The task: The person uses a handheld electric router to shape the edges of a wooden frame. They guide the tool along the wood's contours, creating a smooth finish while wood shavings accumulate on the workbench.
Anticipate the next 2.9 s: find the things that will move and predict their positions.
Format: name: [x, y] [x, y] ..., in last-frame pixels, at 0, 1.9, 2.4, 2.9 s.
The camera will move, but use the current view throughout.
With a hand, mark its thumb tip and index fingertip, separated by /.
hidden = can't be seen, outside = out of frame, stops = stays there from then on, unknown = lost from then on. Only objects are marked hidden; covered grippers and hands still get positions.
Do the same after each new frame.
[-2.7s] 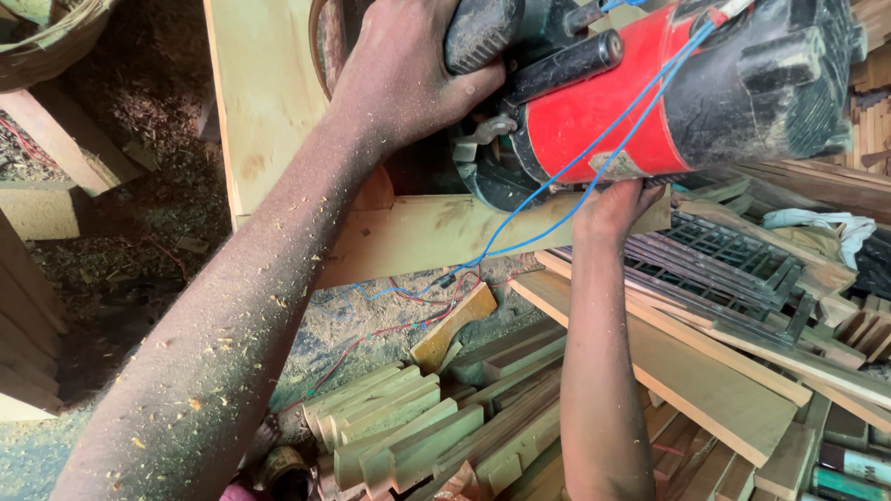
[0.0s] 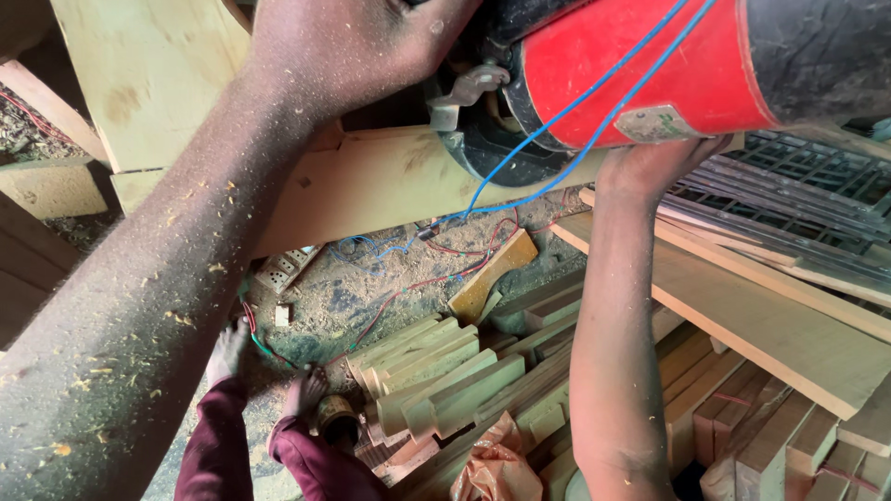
red and black electric router: [689, 63] [718, 22] [716, 15] outside
right hand: [720, 92]/[730, 75] [737, 65]/[756, 50] [736, 62]/[758, 51] [746, 64]/[754, 61]

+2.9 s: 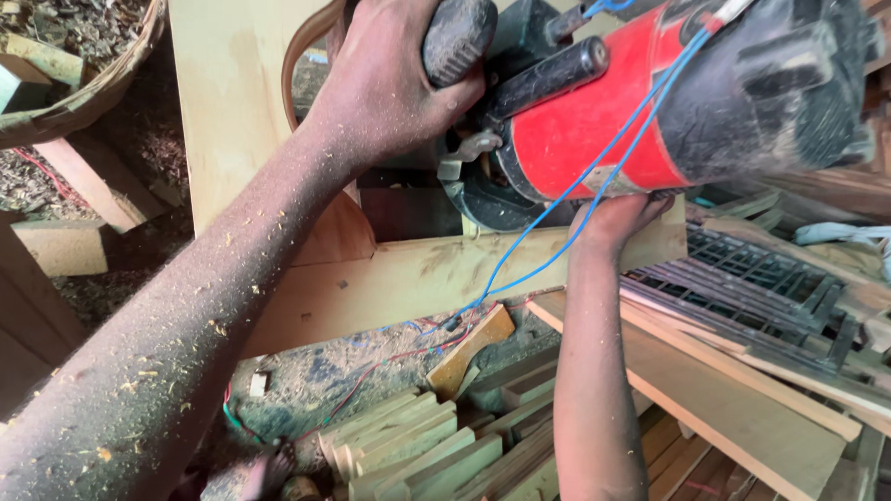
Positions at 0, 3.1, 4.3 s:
red and black electric router: [633, 104] [653, 120] [672, 123]
right hand: [662, 162]/[670, 162] [618, 204]/[637, 198] [635, 205]/[651, 227]

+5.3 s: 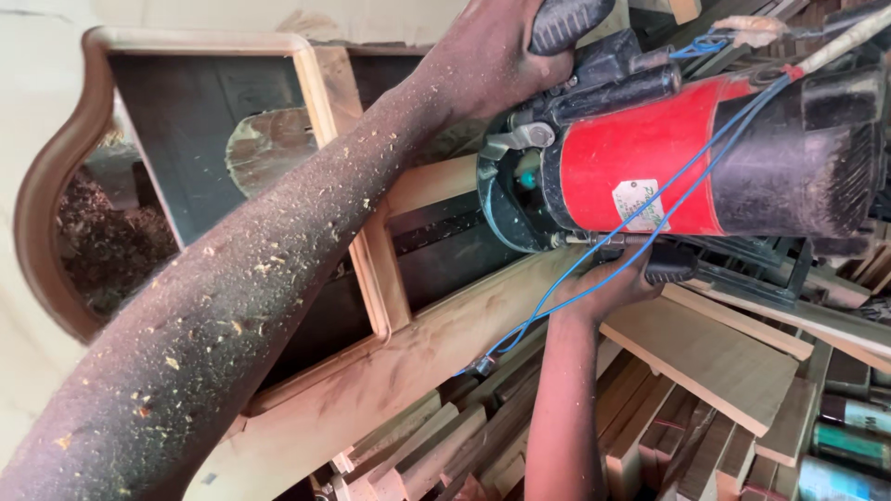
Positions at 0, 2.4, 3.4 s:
red and black electric router: [678, 160] [681, 167] [664, 194]
right hand: [649, 229]/[660, 235] [661, 202]/[662, 182] [654, 223]/[678, 212]

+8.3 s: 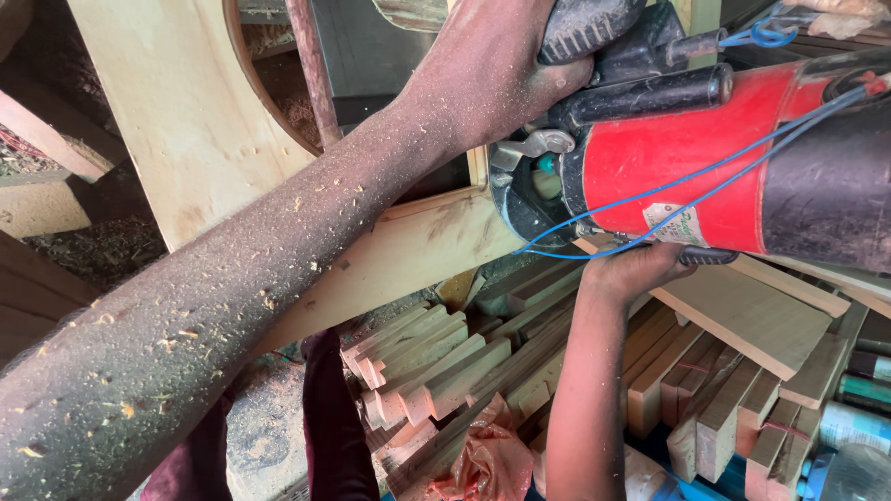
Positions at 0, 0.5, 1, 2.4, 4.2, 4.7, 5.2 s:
red and black electric router: [710, 167] [706, 168] [698, 182] [702, 181] outside [606, 31] [634, 4]
right hand: [684, 213]/[696, 216] [677, 217]/[696, 221] [669, 231]/[690, 219] [650, 257]/[657, 243] [657, 20]/[683, 11] [666, 13]/outside [670, 17]/outside

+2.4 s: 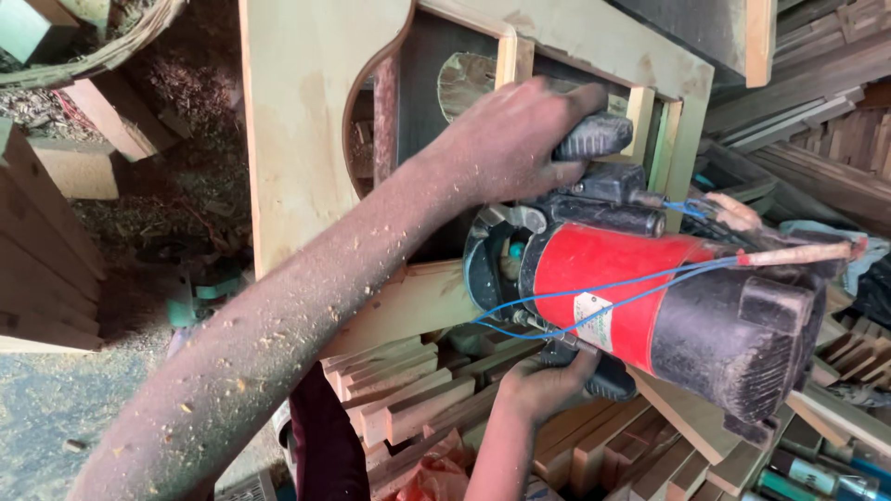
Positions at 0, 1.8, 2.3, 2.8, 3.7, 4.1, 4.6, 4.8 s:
red and black electric router: [633, 292] [598, 130] [588, 153] [609, 145] [631, 173] [626, 195] [632, 160] [612, 154]
left hand: [572, 175]/[586, 109] [511, 132]/[495, 132] [518, 145]/[501, 144] [522, 158]/[510, 149] [509, 139]/[492, 101] [537, 100]/[534, 25] [501, 141]/[472, 94] [492, 172]/[462, 136]
right hand: [596, 336]/[606, 324] [639, 137]/[663, 130] [644, 137]/[665, 127] [646, 142]/[666, 129] [640, 204]/[654, 194] [604, 256]/[617, 256] [628, 176]/[637, 155] [651, 118]/[640, 72]

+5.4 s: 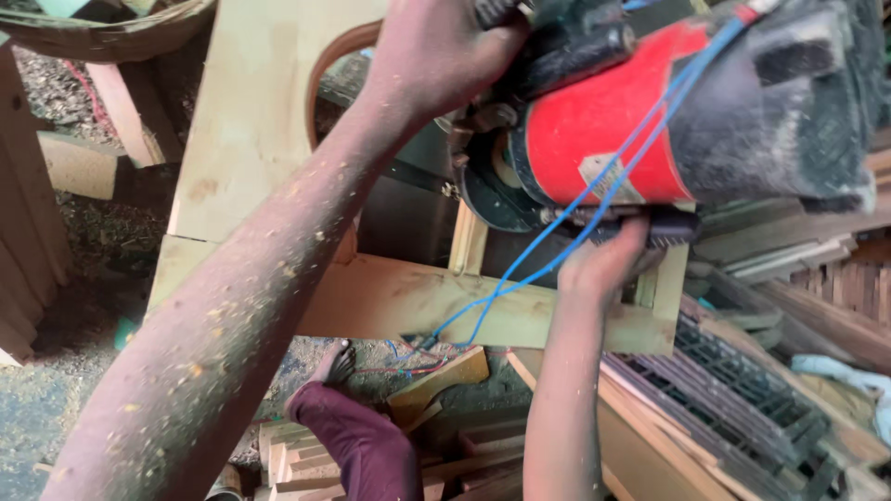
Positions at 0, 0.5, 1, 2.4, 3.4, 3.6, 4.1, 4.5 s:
red and black electric router: [640, 122] [649, 143] [648, 144] [662, 136] [660, 129] [661, 126] stops
left hand: [509, 35]/[495, 10] [512, 49]/outside [512, 42]/outside [510, 32]/outside [509, 28]/outside stops
right hand: [642, 204]/[663, 196] [657, 211]/[672, 206] [652, 206]/[668, 190] [665, 209]/[663, 187] [660, 199]/[656, 177] [643, 190]/[649, 176] [668, 192]/[664, 167] [673, 192]/[672, 168]

